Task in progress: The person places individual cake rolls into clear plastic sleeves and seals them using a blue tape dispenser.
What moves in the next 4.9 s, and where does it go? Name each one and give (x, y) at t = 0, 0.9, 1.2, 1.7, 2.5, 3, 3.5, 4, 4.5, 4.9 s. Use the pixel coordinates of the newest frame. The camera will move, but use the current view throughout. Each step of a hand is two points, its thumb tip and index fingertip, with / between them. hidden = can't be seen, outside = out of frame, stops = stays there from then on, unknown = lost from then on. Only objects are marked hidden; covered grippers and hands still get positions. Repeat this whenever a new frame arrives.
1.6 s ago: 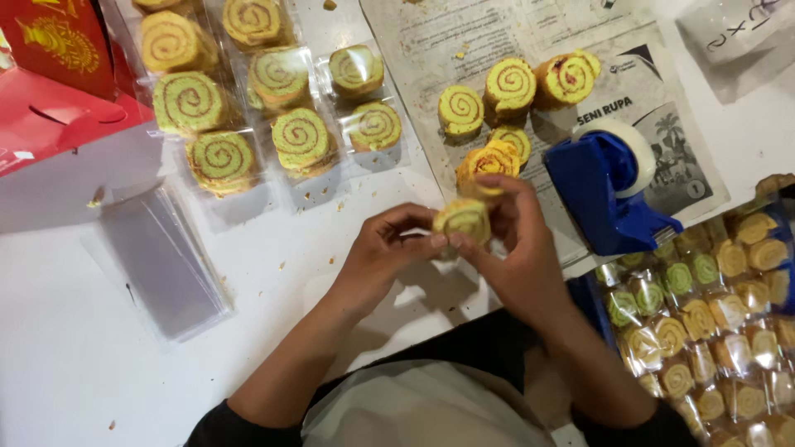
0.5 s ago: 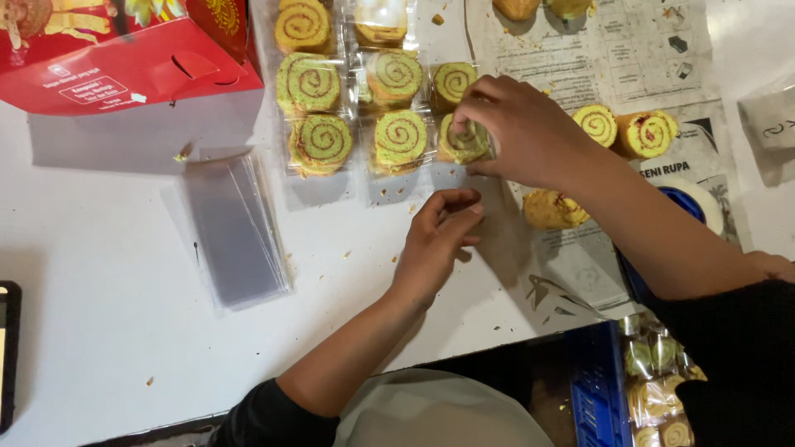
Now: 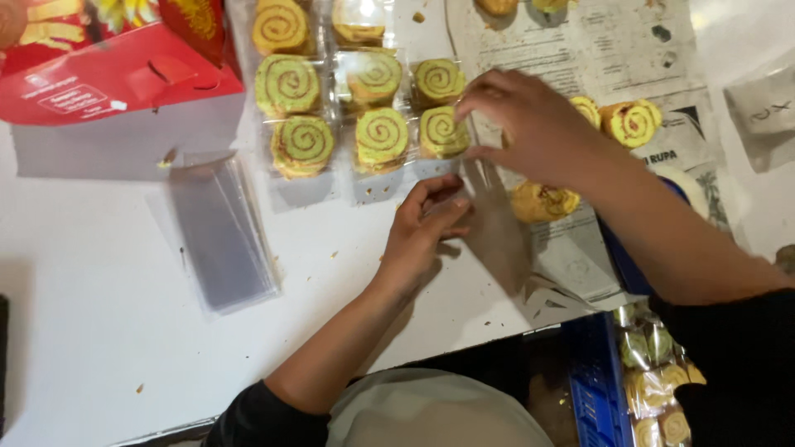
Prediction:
green swirl cake roll slice: (584, 113) (584, 113) (584, 113) (584, 113) (584, 113) (584, 113) (557, 114) (559, 119) (609, 116) (516, 200)
clear plastic sleeve: hidden (199, 223) (198, 234) (203, 234) (576, 259) (528, 227) (503, 225) (506, 229) (508, 232) (498, 233)
left hand: (459, 201)/(459, 183) (196, 252)/(170, 258) (182, 261)/(161, 256) (165, 246)/(154, 233) (588, 296)/(588, 289) (526, 186)/(523, 187) (499, 174)/(499, 175) (504, 177)/(504, 181) (509, 183)/(505, 183) (476, 168)/(494, 176)
right hand: (469, 157)/(459, 122) (435, 343)/(437, 346) (424, 334)/(423, 336) (409, 314)/(406, 314) (590, 319)/(587, 316) (645, 230)/(636, 212) (577, 139)/(543, 86) (568, 144)/(555, 90) (599, 160)/(600, 98) (524, 232)/(509, 173)

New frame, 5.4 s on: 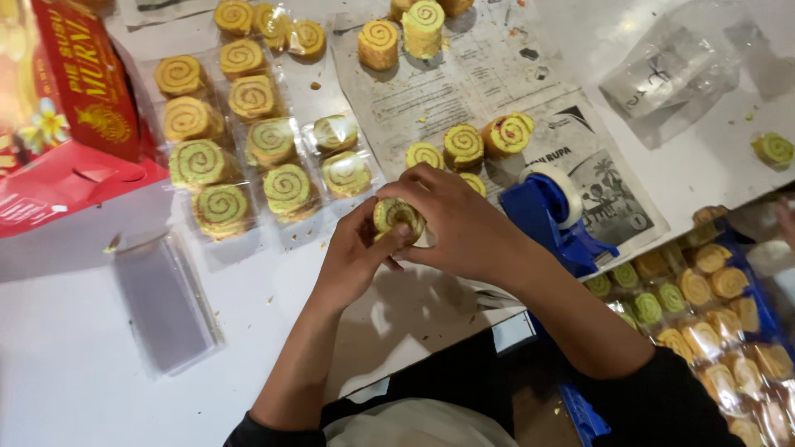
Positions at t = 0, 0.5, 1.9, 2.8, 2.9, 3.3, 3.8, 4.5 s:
green swirl cake roll slice: (399, 220) (316, 302) (284, 288) (300, 289) (300, 289) (298, 290) (306, 293) (312, 302)
clear plastic sleeve: (402, 246) (315, 314) (286, 303) (301, 298) (300, 297) (299, 298) (305, 298) (309, 301)
left hand: (405, 227)/(409, 208) (319, 315)/(329, 268) (282, 294)/(297, 266) (279, 283)/(306, 264) (276, 282)/(307, 262) (270, 282)/(306, 265) (302, 305)/(315, 273) (305, 309)/(321, 277)
right hand: (397, 253)/(378, 197) (375, 282)/(375, 243) (344, 257)/(321, 238) (312, 296)/(322, 291) (311, 294)/(319, 290) (311, 291)/(320, 284) (311, 296)/(302, 247) (317, 307)/(309, 277)

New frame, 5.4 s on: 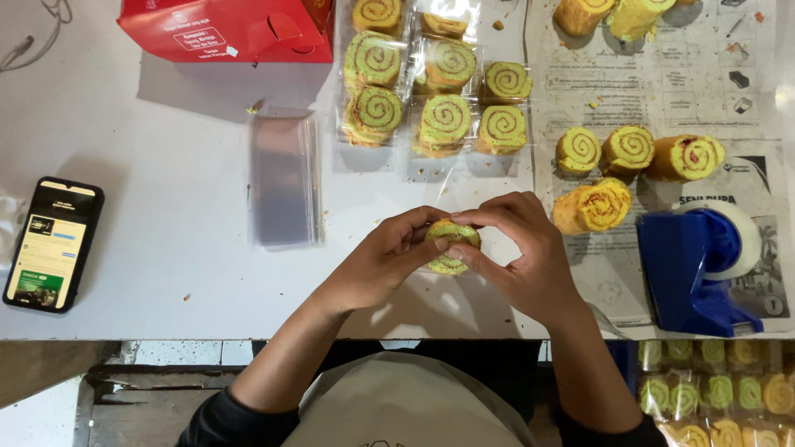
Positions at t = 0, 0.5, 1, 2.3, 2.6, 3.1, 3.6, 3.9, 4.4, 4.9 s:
clear plastic sleeve: (451, 241) (466, 247) (459, 239) (459, 247) (458, 245) (459, 237) (452, 243) (449, 245) (453, 242) (456, 241)
left hand: (452, 240)/(470, 227) (459, 245)/(476, 233) (454, 234)/(469, 222) (456, 253)/(474, 220) (455, 254)/(471, 220) (450, 252)/(457, 209) (450, 264)/(449, 223) (446, 258)/(440, 229) (453, 264)/(448, 227) (456, 263)/(449, 224)
right hand: (454, 248)/(454, 221) (493, 237)/(518, 202) (477, 242)/(476, 238) (466, 275)/(465, 262) (466, 270)/(464, 259) (465, 258)/(477, 243) (460, 255)/(467, 257) (457, 262)/(464, 254) (460, 261)/(471, 251) (464, 262)/(472, 251)

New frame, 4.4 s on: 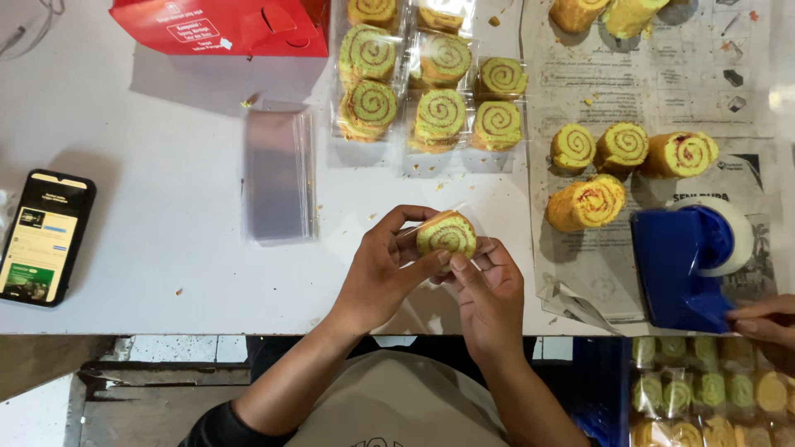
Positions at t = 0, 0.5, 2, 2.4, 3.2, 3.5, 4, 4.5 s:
green swirl cake roll slice: (446, 238) (448, 237) (608, 291) (635, 294) (648, 297) (655, 296) (639, 283) (578, 258)
clear plastic sleeve: (447, 236) (450, 235) (611, 290) (636, 294) (650, 296) (657, 294) (640, 281) (578, 256)
left hand: (447, 257)/(442, 220) (450, 256)/(444, 217) (609, 304)/(600, 268) (638, 304)/(626, 272) (651, 306)/(637, 273) (660, 309)/(647, 269) (643, 295)/(628, 254) (575, 275)/(567, 234)
right hand: (454, 255)/(466, 245) (458, 256)/(467, 245) (767, 317)/(752, 307) (744, 298)/(732, 310) (722, 340)/(723, 349) (720, 356)/(718, 367) (670, 314)/(647, 317) (601, 273)/(588, 286)

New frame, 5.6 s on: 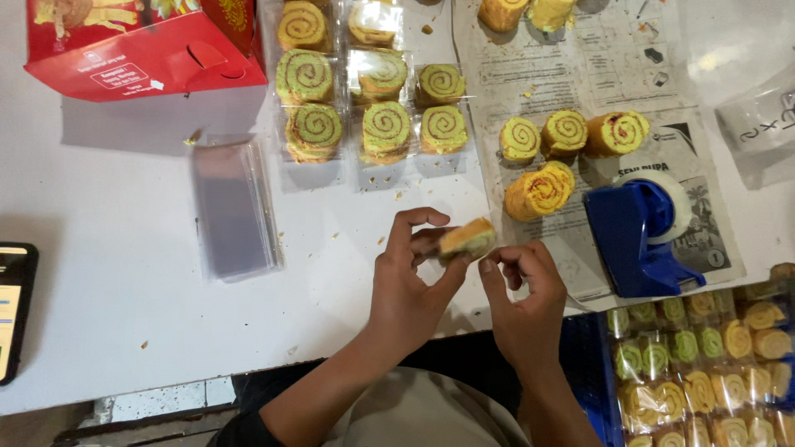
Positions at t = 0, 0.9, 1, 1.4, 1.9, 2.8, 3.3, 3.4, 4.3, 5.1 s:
green swirl cake roll slice: (467, 240) (486, 250) (501, 258) (527, 252) (508, 178) (453, 69) (446, 76) (443, 76) stops
clear plastic sleeve: (467, 240) (487, 249) (503, 256) (528, 250) (508, 178) (453, 69) (446, 76) (443, 76) stops
left hand: (464, 260)/(443, 227) (488, 262)/(474, 232) (502, 270)/(488, 239) (527, 262)/(516, 225) (503, 195)/(499, 145) (440, 41)/(419, 16) (405, 103)/(419, 96) (406, 108)/(419, 99) (224, 217)/(197, 201) (194, 233)/(190, 232)
right hand: (484, 256)/(490, 267) (514, 267)/(517, 266) (528, 277)/(525, 270) (564, 303)/(578, 281) (501, 232)/(523, 137) (457, 100)/(448, 48) (452, 104)/(446, 59) (443, 110)/(442, 63) (438, 251)/(427, 226) (369, 309)/(361, 292)

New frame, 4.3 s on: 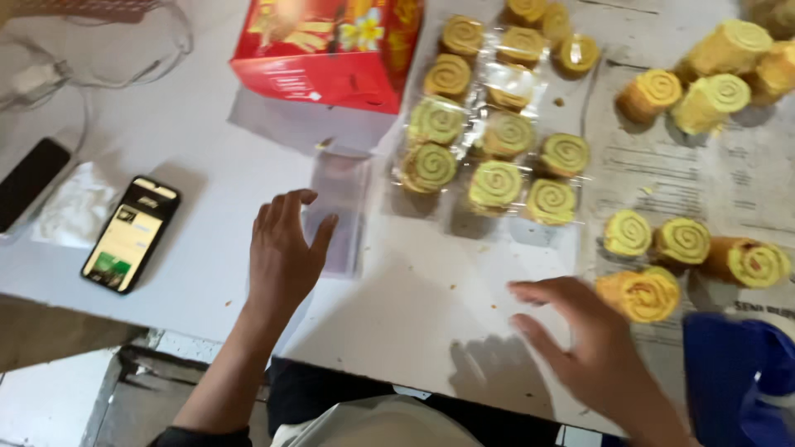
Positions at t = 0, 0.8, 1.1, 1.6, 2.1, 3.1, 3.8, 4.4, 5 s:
green swirl cake roll slice: (627, 233) (627, 233) (627, 233) (627, 233) (627, 233) (646, 222) (647, 228) (637, 240) (643, 250)
clear plastic sleeve: (338, 211) (325, 210) (351, 248) (568, 309) (615, 255) (600, 236) (603, 257) (603, 261) (613, 277)
left hand: (330, 220)/(313, 200) (298, 224)/(295, 222) (343, 237)/(338, 236) (566, 280)/(552, 282) (634, 214)/(619, 217) (613, 194)/(604, 193) (610, 206)/(605, 212) (631, 247)/(635, 211) (640, 258)/(651, 222)
right hand: (519, 321)/(513, 291) (431, 351)/(427, 331) (507, 373)/(502, 355) (572, 381)/(579, 352) (712, 255)/(693, 203) (647, 247)/(627, 204) (622, 264)/(626, 196) (623, 268)/(630, 201) (767, 272)/(794, 237)

